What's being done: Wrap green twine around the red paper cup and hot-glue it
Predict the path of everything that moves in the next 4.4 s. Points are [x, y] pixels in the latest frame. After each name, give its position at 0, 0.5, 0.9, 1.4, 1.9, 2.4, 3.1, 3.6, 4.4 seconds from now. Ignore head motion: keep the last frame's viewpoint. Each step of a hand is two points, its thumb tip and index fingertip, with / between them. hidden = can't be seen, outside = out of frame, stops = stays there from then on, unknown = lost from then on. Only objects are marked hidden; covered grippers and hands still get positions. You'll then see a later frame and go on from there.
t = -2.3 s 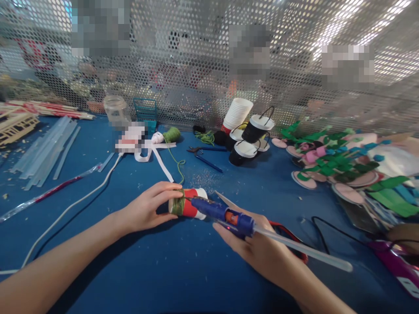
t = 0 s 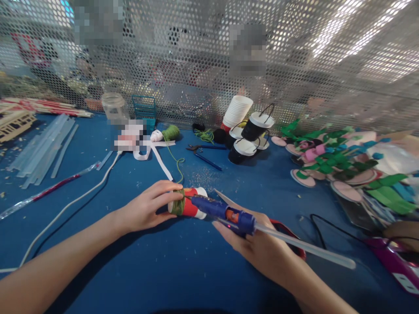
red and white paper cup wrapped with green twine: [187, 204] [189, 206] [186, 197] [187, 199] [192, 206] [197, 211] [196, 212] [201, 219] [204, 221]
blue hot glue gun: [224, 214] [224, 213] [230, 209] [227, 166] [223, 173] [230, 178] stops
green twine strand: [177, 162] [177, 162] [177, 162] [177, 162] [177, 162] [177, 177] [203, 158] [198, 164] [191, 172]
left hand: [176, 212]/[186, 198] [177, 212]/[188, 201] [175, 209]/[179, 189] [174, 209]/[182, 196] [177, 212]/[185, 204] [177, 213]/[190, 211] [183, 223]/[188, 197] [185, 230]/[194, 206] [185, 231]/[194, 215]
right hand: [219, 223]/[223, 229] [220, 220]/[225, 229] [220, 222]/[221, 216] [224, 171]/[227, 180] [206, 172]/[209, 186] [183, 179]/[183, 187] [206, 164]/[207, 169] [198, 167]/[201, 174] [192, 176]/[195, 183]

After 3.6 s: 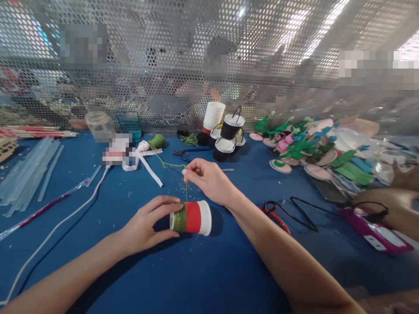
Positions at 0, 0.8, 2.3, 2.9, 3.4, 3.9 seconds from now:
red and white paper cup wrapped with green twine: [191, 218] [194, 219] [178, 199] [175, 192] [164, 181] [173, 189]
green twine strand: [182, 167] [178, 175] [157, 173] stops
left hand: [178, 232]/[183, 207] [178, 232]/[183, 215] [171, 216]/[165, 193] [171, 209]/[160, 189] [161, 190]/[150, 181] [168, 206]/[155, 185]
right hand: [183, 170]/[186, 176] [179, 179]/[183, 185] [184, 180]/[181, 177] [182, 199]/[185, 209] [185, 217]/[192, 230] [193, 212]/[198, 209]

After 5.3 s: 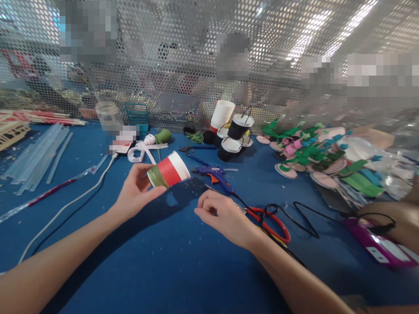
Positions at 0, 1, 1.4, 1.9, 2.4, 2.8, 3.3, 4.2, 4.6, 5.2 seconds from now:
red and white paper cup wrapped with green twine: [168, 172] [184, 205] [182, 200] [184, 201] [183, 200] [184, 200] [184, 201] stops
blue hot glue gun: [215, 174] [215, 174] [215, 174] [215, 174] [215, 174] [215, 174] [212, 169] [219, 198] [218, 201] [218, 203]
left hand: [164, 188]/[152, 170] [177, 231]/[181, 188] [177, 225]/[178, 188] [175, 219]/[176, 194] [172, 212]/[176, 195] stops
right hand: [197, 211]/[208, 219] [192, 206]/[193, 210] [191, 207]/[194, 214] [191, 204]/[194, 210] [190, 201]/[194, 209] [225, 168]/[227, 174] [221, 179]/[220, 174] [213, 209]/[218, 217] [217, 211]/[212, 210] [219, 209]/[212, 207]

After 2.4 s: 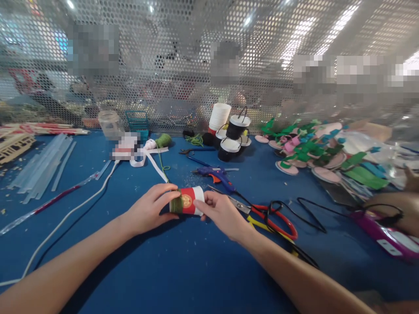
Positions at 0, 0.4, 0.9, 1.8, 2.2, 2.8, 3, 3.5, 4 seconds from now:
blue hot glue gun: [217, 174] [217, 174] [213, 169] [221, 195] [221, 199] [221, 201] [223, 201] [224, 202] [224, 198]
left hand: [176, 213]/[180, 196] [176, 213]/[178, 197] [177, 213]/[179, 199] [178, 216]/[179, 198] [178, 216]/[178, 198] [178, 215]/[179, 199] [177, 214]/[180, 201] [178, 211]/[182, 203] [179, 210]/[182, 205]
right hand: [193, 201]/[198, 209] [226, 167]/[229, 173] [223, 179]/[222, 174] [217, 207]/[222, 215] [221, 209]/[216, 209] [223, 206]/[215, 205] [223, 208]/[214, 200] [227, 206]/[219, 212] [226, 206]/[220, 210]

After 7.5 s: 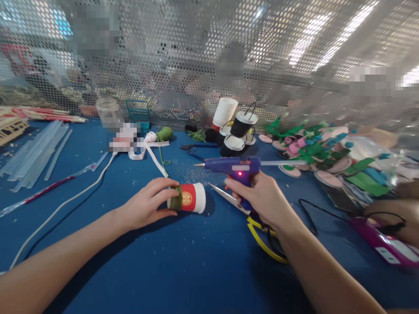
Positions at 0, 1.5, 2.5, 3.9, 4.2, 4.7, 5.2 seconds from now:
red and white paper cup wrapped with green twine: [187, 198] [189, 209] [187, 210] [198, 218] [199, 218] [199, 219] [198, 221]
blue hot glue gun: [234, 167] [221, 171] stops
green twine strand: [163, 162] [163, 162] [163, 162] [192, 168] [190, 172] [184, 178] [182, 181]
left hand: [175, 210]/[178, 197] [176, 208]/[177, 192] [185, 222]/[184, 192] [189, 229]/[189, 202] [188, 232]/[189, 199] [187, 232]/[193, 201] [185, 232]/[197, 204]
right hand: [225, 179]/[230, 182] [193, 222]/[185, 196] [184, 195]/[186, 195] [196, 173]/[200, 179] [193, 178]/[197, 184] [189, 186]/[193, 191] [186, 189]/[189, 194]

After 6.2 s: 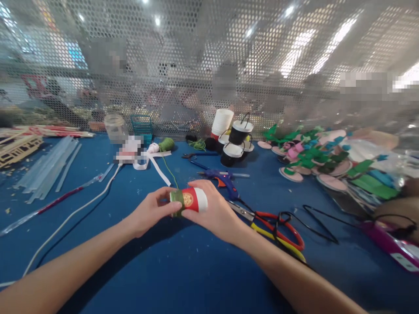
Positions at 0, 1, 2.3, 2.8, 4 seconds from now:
red and white paper cup wrapped with green twine: [188, 201] [191, 214] [194, 218] [193, 220] [192, 224]
left hand: [184, 204]/[181, 196] [180, 226]/[188, 204] [191, 225]/[182, 197] [192, 226]/[184, 205] [192, 224]/[184, 205]
right hand: [185, 212]/[187, 186] [191, 198]/[189, 190] [192, 191]/[186, 192] [193, 195]/[183, 194] [179, 207]/[181, 212]

